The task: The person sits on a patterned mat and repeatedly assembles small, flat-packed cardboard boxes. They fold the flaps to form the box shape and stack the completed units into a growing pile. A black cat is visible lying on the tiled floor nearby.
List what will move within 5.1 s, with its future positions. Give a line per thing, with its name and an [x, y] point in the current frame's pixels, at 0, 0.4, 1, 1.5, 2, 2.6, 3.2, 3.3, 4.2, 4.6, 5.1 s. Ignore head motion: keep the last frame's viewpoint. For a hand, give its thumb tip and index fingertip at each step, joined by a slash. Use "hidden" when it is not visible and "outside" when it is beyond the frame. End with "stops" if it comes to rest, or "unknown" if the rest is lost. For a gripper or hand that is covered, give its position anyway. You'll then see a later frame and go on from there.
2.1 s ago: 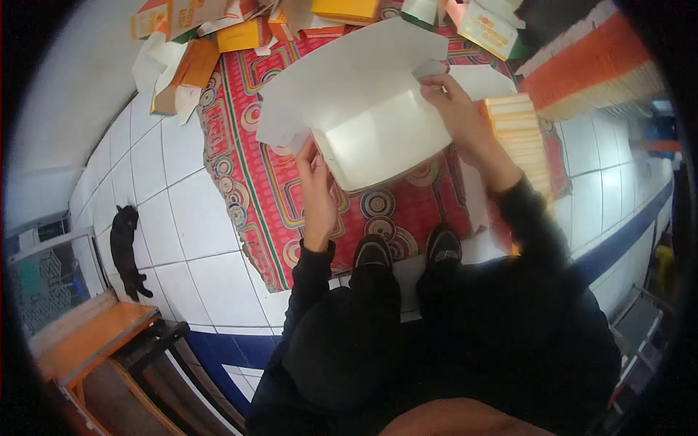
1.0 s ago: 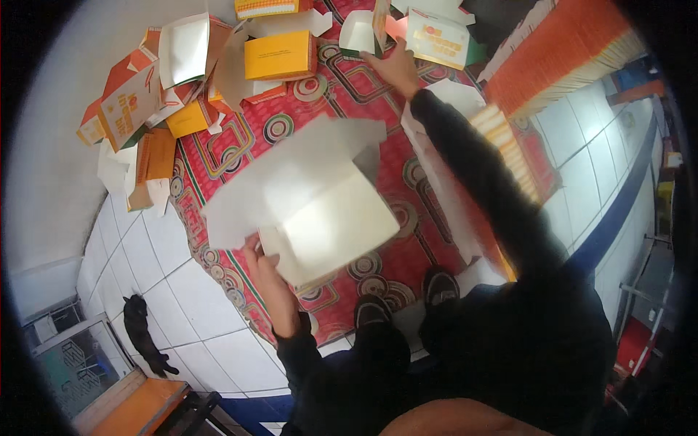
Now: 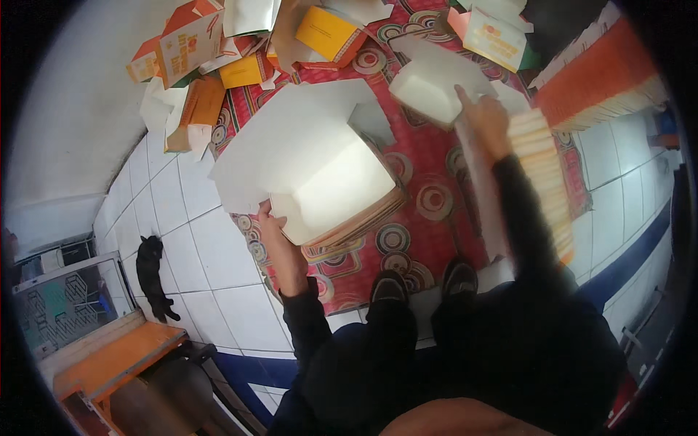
stack of nested cardboard boxes: [316, 174] [332, 169] [351, 172] [369, 186] [370, 173] [358, 172] [326, 172] [311, 181] [304, 166] [324, 187] [356, 193]
white-lined takeaway box with green side: [434, 84] [439, 80] [474, 188] [360, 179] [367, 165] [357, 166] [326, 164] [308, 172] [291, 144] [316, 175] hidden
yellow-bottomed takeaway box: [328, 36] [328, 36] [328, 36] [328, 36] [328, 36] [328, 36] [328, 36] [328, 36] [426, 121] [463, 111] [345, 177]
left hand: [278, 215]/[277, 197] [288, 207]/[286, 186] [325, 212]/[315, 191] [316, 213]/[310, 191] [317, 210]/[307, 191] [318, 209]/[305, 193] [291, 220]/[281, 194] [282, 227]/[271, 205] [253, 202]/[252, 187] [294, 225]/[276, 202] [311, 221]/[295, 199]
right hand: [458, 96]/[481, 93] [461, 92]/[468, 78] [536, 99]/[511, 81] [421, 130]/[416, 116] [414, 144]/[407, 129] [412, 149]/[405, 134] [425, 70]/[412, 77] [377, 62]/[368, 65] [454, 116]/[455, 105] [509, 81]/[490, 77] [408, 128]/[407, 109]

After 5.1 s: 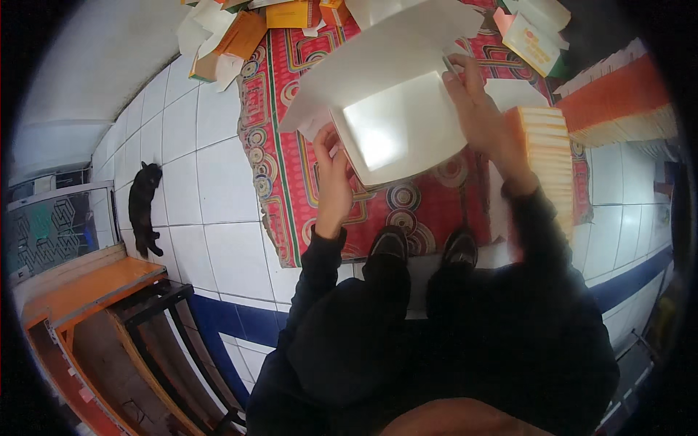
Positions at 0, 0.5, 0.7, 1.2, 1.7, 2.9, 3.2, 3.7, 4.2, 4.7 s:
stack of nested cardboard boxes: [387, 131] [392, 116] [400, 128] [364, 96] [357, 91] [363, 92] [362, 89] [396, 95] [410, 112] [413, 109]
yellow-bottomed takeaway box: [387, 104] [390, 102] [396, 114] [354, 87] [347, 85] [358, 81] [356, 78] [396, 85] hidden hidden
printed takeaway box: [531, 46] [531, 46] [531, 46] [531, 46] [513, 34] [470, 66] [463, 72] [487, 138] [398, 93] [416, 96]
left hand: [339, 144]/[324, 127] [331, 137]/[331, 129] [338, 140]/[331, 129] [331, 115]/[312, 102] [307, 111]/[294, 102] [320, 116]/[304, 101] [328, 111]/[314, 97] [370, 130]/[353, 105] [357, 132]/[344, 108] [362, 140]/[344, 115]
right hand: [453, 76]/[452, 65] [441, 80]/[433, 66] [440, 84]/[437, 79] [498, 50]/[493, 57] [533, 19]/[521, 21] [497, 80]/[502, 75] [501, 78]/[506, 78] [531, 81]/[530, 67] [461, 60]/[466, 54] [469, 83]/[455, 80]

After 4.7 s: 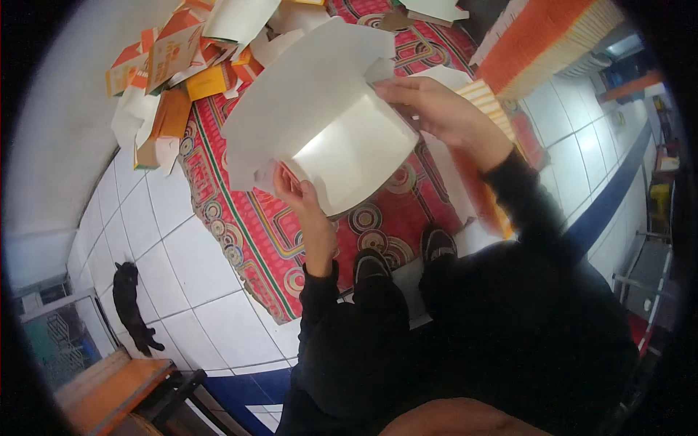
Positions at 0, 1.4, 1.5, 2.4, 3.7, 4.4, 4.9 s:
stack of nested cardboard boxes: [336, 136] [309, 134] [313, 128] [301, 153] [339, 177] [323, 138] [320, 132]
printed takeaway box: [330, 125] [317, 107] [323, 103] [303, 125] hidden hidden hidden
white-lined takeaway box: [432, 9] [432, 9] [432, 9] outside [329, 157] [301, 143] [332, 113]
left hand: [300, 183]/[278, 165] [276, 170]/[258, 158] [268, 171]/[250, 158] [258, 176]/[246, 169] [293, 183]/[288, 163] [293, 179]/[275, 156] [292, 187]/[270, 167]
right hand: [378, 92]/[367, 94] [416, 42]/[414, 49] [423, 32]/[420, 37] [429, 14]/[431, 14] [322, 78]/[263, 87] [402, 114]/[399, 93] [376, 99]/[370, 94]

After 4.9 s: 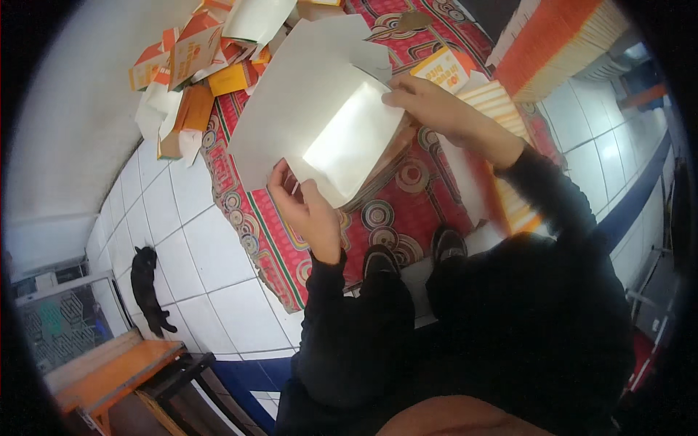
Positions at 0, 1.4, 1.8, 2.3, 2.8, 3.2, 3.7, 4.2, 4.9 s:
stack of nested cardboard boxes: [333, 131] [331, 113] [325, 116] [322, 117] [326, 116] [323, 121] [362, 158] [369, 147] [357, 148]
white-lined takeaway box: [324, 118] [327, 96] [318, 101] [318, 98] [320, 99] [317, 103] hidden hidden hidden
'joy in every bite' takeaway box: [442, 72] [456, 68] [413, 77] [414, 66] [417, 60] [437, 39] [353, 127] [358, 125] [341, 126]
left hand: [305, 181]/[286, 161] [282, 148]/[279, 131] [276, 151]/[273, 135] [274, 145]/[272, 131] [278, 154]/[269, 138] [287, 160]/[272, 143] [312, 173]/[295, 155] [304, 161]/[293, 148] [302, 161]/[289, 148]
right hand: [384, 100]/[383, 95] [424, 88]/[424, 67] [432, 85]/[427, 70] [413, 92]/[414, 77] [434, 56]/[446, 42] [464, 37]/[460, 35] [409, 83]/[397, 76] [410, 84]/[400, 80] [414, 94]/[404, 92]

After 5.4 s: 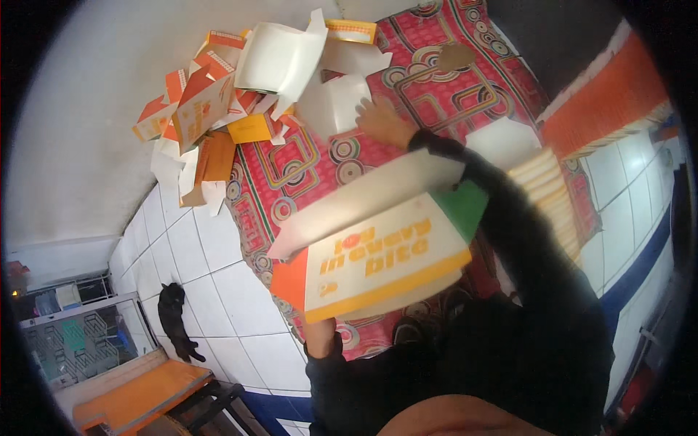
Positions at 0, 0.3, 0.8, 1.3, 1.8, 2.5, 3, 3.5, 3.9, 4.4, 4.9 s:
stack of nested cardboard boxes: [376, 251] [385, 275] [370, 234] [407, 301] [395, 284] [390, 268] [375, 266] [369, 252] [380, 245] [385, 266] [397, 306]
'joy in every bite' takeaway box: [380, 256] [392, 283] [364, 218] hidden hidden hidden hidden hidden hidden hidden hidden
white-lined takeaway box: [336, 105] [340, 138] [509, 64] [399, 290] [386, 294] [385, 275] [373, 264] [370, 247] [378, 242] [379, 265] hidden
white-lined takeaway box with orange side: [280, 60] [280, 60] [280, 60] [280, 60] [280, 60] [280, 60] [275, 69] [404, 125] [404, 106] [614, 176] [377, 317]
left hand: [317, 290]/[318, 277] [314, 306]/[315, 294] [325, 263]/[298, 215] [351, 305]/[330, 274] [356, 319]/[337, 291] [346, 298]/[333, 276] [332, 303]/[319, 273] [326, 302]/[310, 272] [326, 290]/[312, 264] [333, 289]/[324, 263] [337, 314]/[334, 286]
right hand: [361, 133]/[362, 123] [363, 120]/[366, 103] [548, 96]/[538, 82] [482, 238]/[474, 198] [477, 237]/[472, 202] [478, 214]/[474, 226] [302, 66]/[309, 64] [391, 93]/[385, 72] [438, 99]/[435, 90] [649, 161]/[625, 127] [489, 234]/[475, 195]

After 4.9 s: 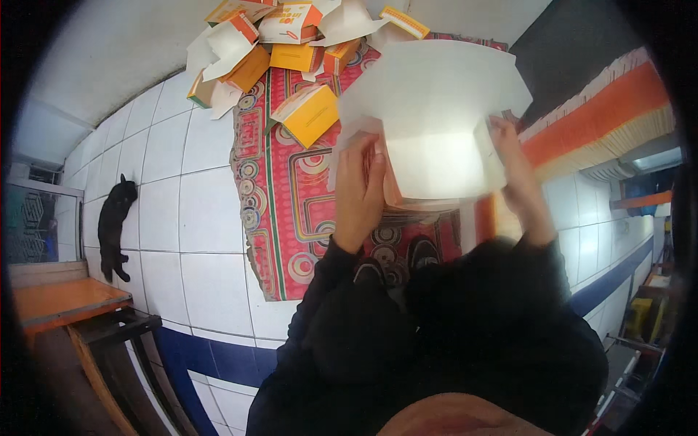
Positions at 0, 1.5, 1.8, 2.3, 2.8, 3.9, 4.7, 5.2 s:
stack of nested cardboard boxes: [420, 174] [408, 154] [424, 148] [417, 141] [421, 193] [429, 151] [414, 142] [401, 133]
white-lined takeaway box with orange side: [436, 131] [415, 129] [441, 122] hidden hidden hidden hidden hidden
printed takeaway box with yellow bottom: [305, 116] [296, 121] [276, 108] [412, 116] [461, 134] [440, 138] [442, 106] [435, 103]
takeaway box with yellow rim: [399, 27] [399, 27] [399, 27] [399, 27] [399, 27] [399, 27] [405, 33] [421, 89]
left hand: [377, 156]/[378, 138] [280, 143]/[267, 138] [286, 108]/[273, 102] [516, 178]/[513, 133] [381, 136]/[382, 136] [387, 159]/[376, 141] [366, 147]/[353, 122] [362, 144]/[346, 119]
right hand: [496, 132]/[487, 119] [452, 166]/[459, 155] [453, 166]/[456, 147] [515, 155]/[486, 119] [520, 131]/[501, 128] [482, 143]/[475, 145] [415, 39]/[427, 17] [445, 109]/[454, 106]

